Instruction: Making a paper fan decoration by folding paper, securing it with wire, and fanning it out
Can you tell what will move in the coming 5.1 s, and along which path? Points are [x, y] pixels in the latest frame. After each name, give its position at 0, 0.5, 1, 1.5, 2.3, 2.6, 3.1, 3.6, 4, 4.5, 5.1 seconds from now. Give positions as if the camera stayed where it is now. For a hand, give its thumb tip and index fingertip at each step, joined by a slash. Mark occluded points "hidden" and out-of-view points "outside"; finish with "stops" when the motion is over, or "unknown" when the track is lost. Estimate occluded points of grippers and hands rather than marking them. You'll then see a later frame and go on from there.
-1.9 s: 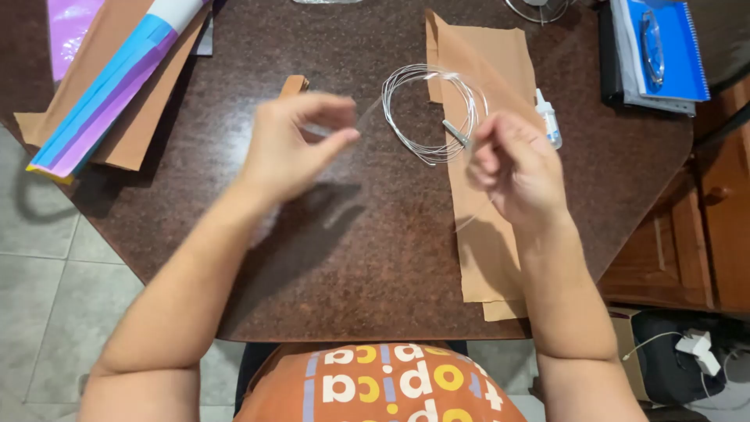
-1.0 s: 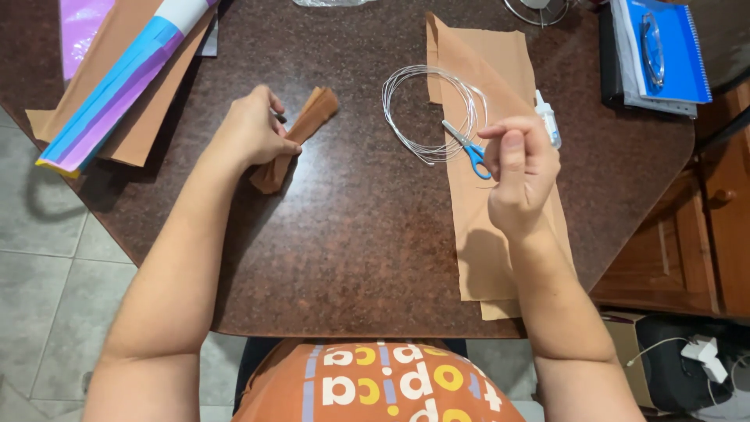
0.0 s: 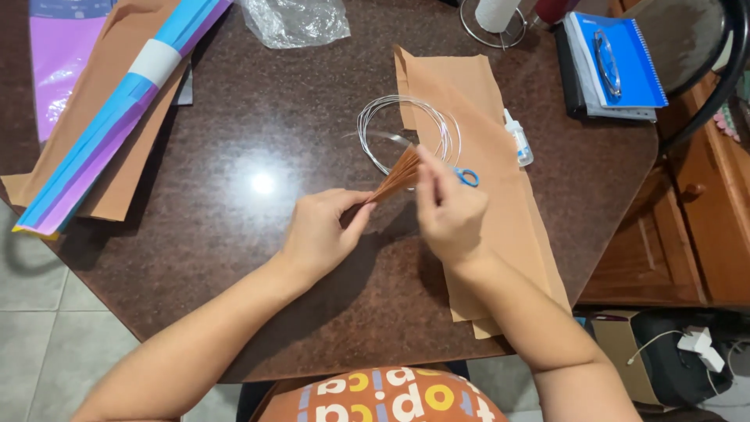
accordion-folded brown paper: [375, 196] [374, 189] [379, 191] [373, 190] [366, 194] [364, 192] [373, 195] [367, 191] [371, 192] [374, 196] [388, 274]
cut piece of thin silver wire: [401, 141] [384, 197] [393, 213] [336, 226] [358, 220] [364, 210] [368, 189] [362, 192] [351, 162] [331, 164] [380, 237]
left hand: [370, 206]/[376, 196] [367, 196]/[367, 197] [377, 200]/[376, 201] [367, 197]/[360, 199] [365, 196]/[366, 182] [357, 199]/[364, 182] [377, 213]/[365, 156] [355, 188]/[340, 161] [367, 196]/[357, 172] [367, 201]/[328, 202] [392, 280]/[354, 257]
right hand: [425, 169]/[418, 148] [379, 214]/[390, 194] [398, 206]/[372, 200] [388, 191]/[386, 181] [395, 201]/[409, 208] [369, 224]/[368, 219] [378, 199]/[377, 197] [377, 203]/[374, 200] [373, 201]/[378, 197] [376, 206]/[383, 205] [377, 236]/[372, 223]

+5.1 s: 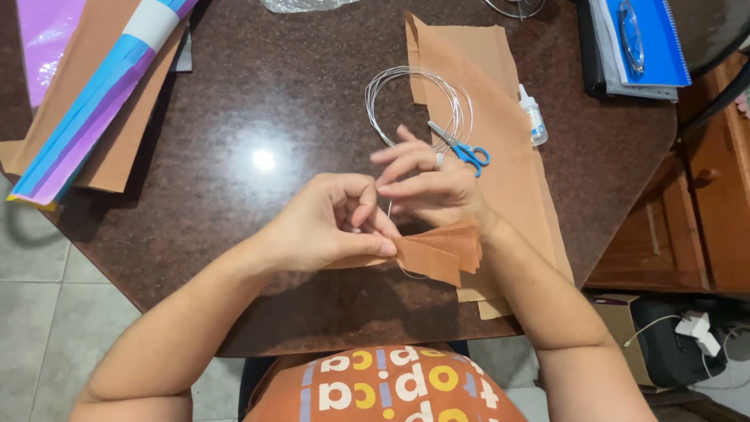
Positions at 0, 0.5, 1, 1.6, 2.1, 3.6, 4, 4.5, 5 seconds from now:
accordion-folded brown paper: [398, 249] [394, 210] [387, 186] [390, 188] [387, 178] [389, 183] [378, 180] [359, 169] [338, 145]
cut piece of thin silver wire: [390, 211] [390, 203] [382, 185] [390, 196] [387, 187] hidden [389, 183] [377, 170] [381, 146]
left hand: [402, 255]/[362, 231] [391, 217]/[353, 198] [381, 190]/[336, 187] [387, 196]/[365, 161] [382, 184]/[356, 161] [387, 192]/[390, 197] [379, 186]/[382, 174] [369, 171]/[365, 155] [347, 144]/[337, 128]
right hand: [386, 210]/[381, 196] [388, 195]/[386, 182] [381, 206]/[379, 208] [393, 213]/[391, 202] [382, 197]/[380, 193] [385, 197]/[391, 192] [386, 190]/[386, 187] [388, 180]/[384, 178] [403, 153]/[411, 141]

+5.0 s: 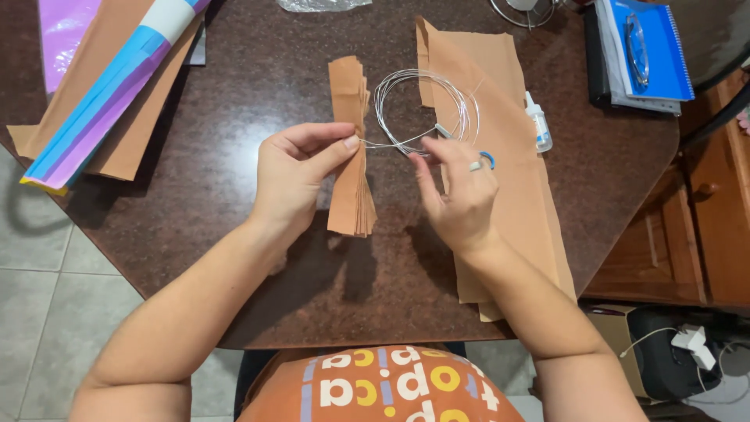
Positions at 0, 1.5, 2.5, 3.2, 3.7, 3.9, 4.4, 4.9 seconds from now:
accordion-folded brown paper: [350, 143] [390, 177] [395, 189] [394, 190] [390, 191] [409, 216] [393, 230] [396, 215]
cut piece of thin silver wire: [393, 145] [427, 183] [424, 189] [427, 193] [414, 196] [421, 217] [438, 270] [426, 257]
left hand: [360, 142]/[349, 126] [391, 183]/[392, 170] [386, 187]/[399, 182] [396, 203]/[383, 151] [397, 197]/[365, 170] [396, 225]/[374, 211] [385, 229]/[368, 214] [400, 221]/[369, 193]
right hand: [414, 152]/[423, 141] [401, 187]/[409, 185] [406, 199]/[409, 200] [403, 206]/[405, 206] [423, 201]/[406, 193] [441, 202]/[443, 221] [416, 238]/[425, 246] [404, 231]/[422, 223]

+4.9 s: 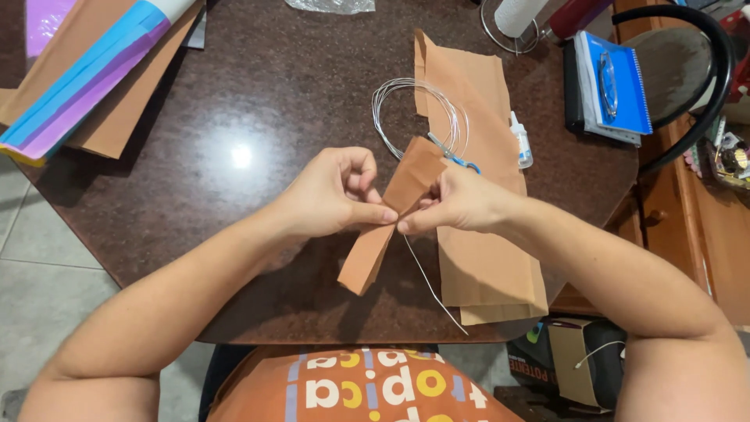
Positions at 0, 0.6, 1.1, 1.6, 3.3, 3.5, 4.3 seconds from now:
cut piece of thin silver wire: [416, 258] [408, 222] [409, 240] [404, 219] [417, 228] [403, 228] [407, 218]
right hand: [395, 232]/[412, 225] [409, 230]/[410, 221] [407, 247]/[399, 266] [413, 227]/[417, 225] [415, 217]/[403, 234] [409, 226]/[400, 245] [410, 223]/[401, 215]

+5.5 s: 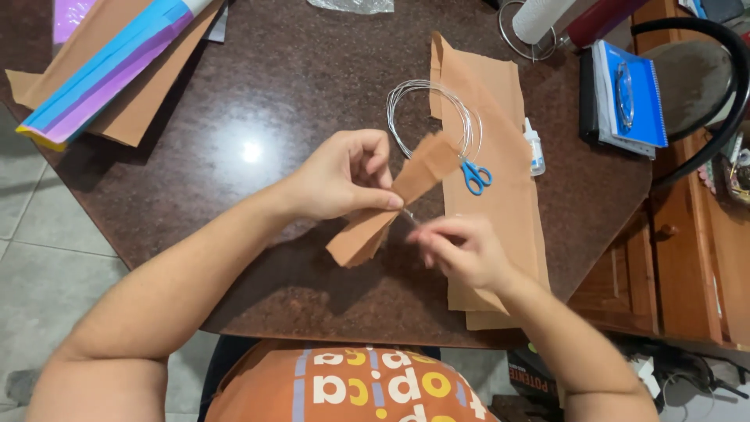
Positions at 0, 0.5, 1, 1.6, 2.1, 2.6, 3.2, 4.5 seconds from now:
accordion-folded brown paper: [396, 200] [390, 175] [419, 175] [432, 195] [419, 202] [418, 199] [419, 197] [433, 174]
cut piece of thin silver wire: [414, 220] [422, 181] [422, 124] [409, 141] [356, 123] [362, 120] [366, 121] hidden
left hand: [406, 209]/[374, 177] [399, 182]/[375, 154] [396, 177]/[406, 167] [435, 211]/[430, 191] [435, 212]/[420, 185] [435, 210]/[427, 177] [434, 205]/[425, 175] [405, 163]/[398, 142]
right hand: [427, 234]/[417, 237] [494, 248]/[496, 241] [423, 193]/[445, 142] [401, 210]/[431, 175] [426, 214]/[430, 184] [432, 206]/[438, 181] [433, 203]/[440, 173] [462, 174]/[467, 162]

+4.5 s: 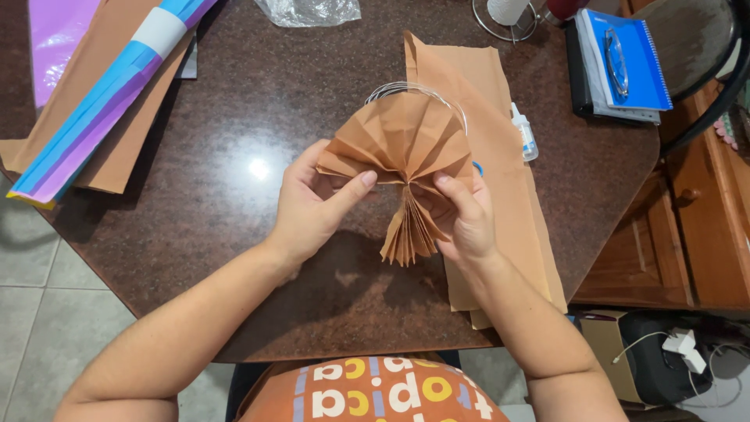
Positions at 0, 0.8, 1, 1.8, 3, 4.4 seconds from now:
cut piece of thin silver wire: hidden [325, 143] [329, 140] hidden [409, 174] [405, 165]
left hand: [371, 174]/[362, 154] [391, 197]/[375, 157] [402, 212]/[380, 160] [396, 215]/[381, 163] [368, 189]/[364, 173] [352, 157]/[351, 145]
right hand: [438, 175]/[442, 162] [444, 170]/[454, 150] [446, 169]/[456, 148] [407, 211]/[429, 166] [449, 173]/[451, 149] [456, 184]/[444, 143]

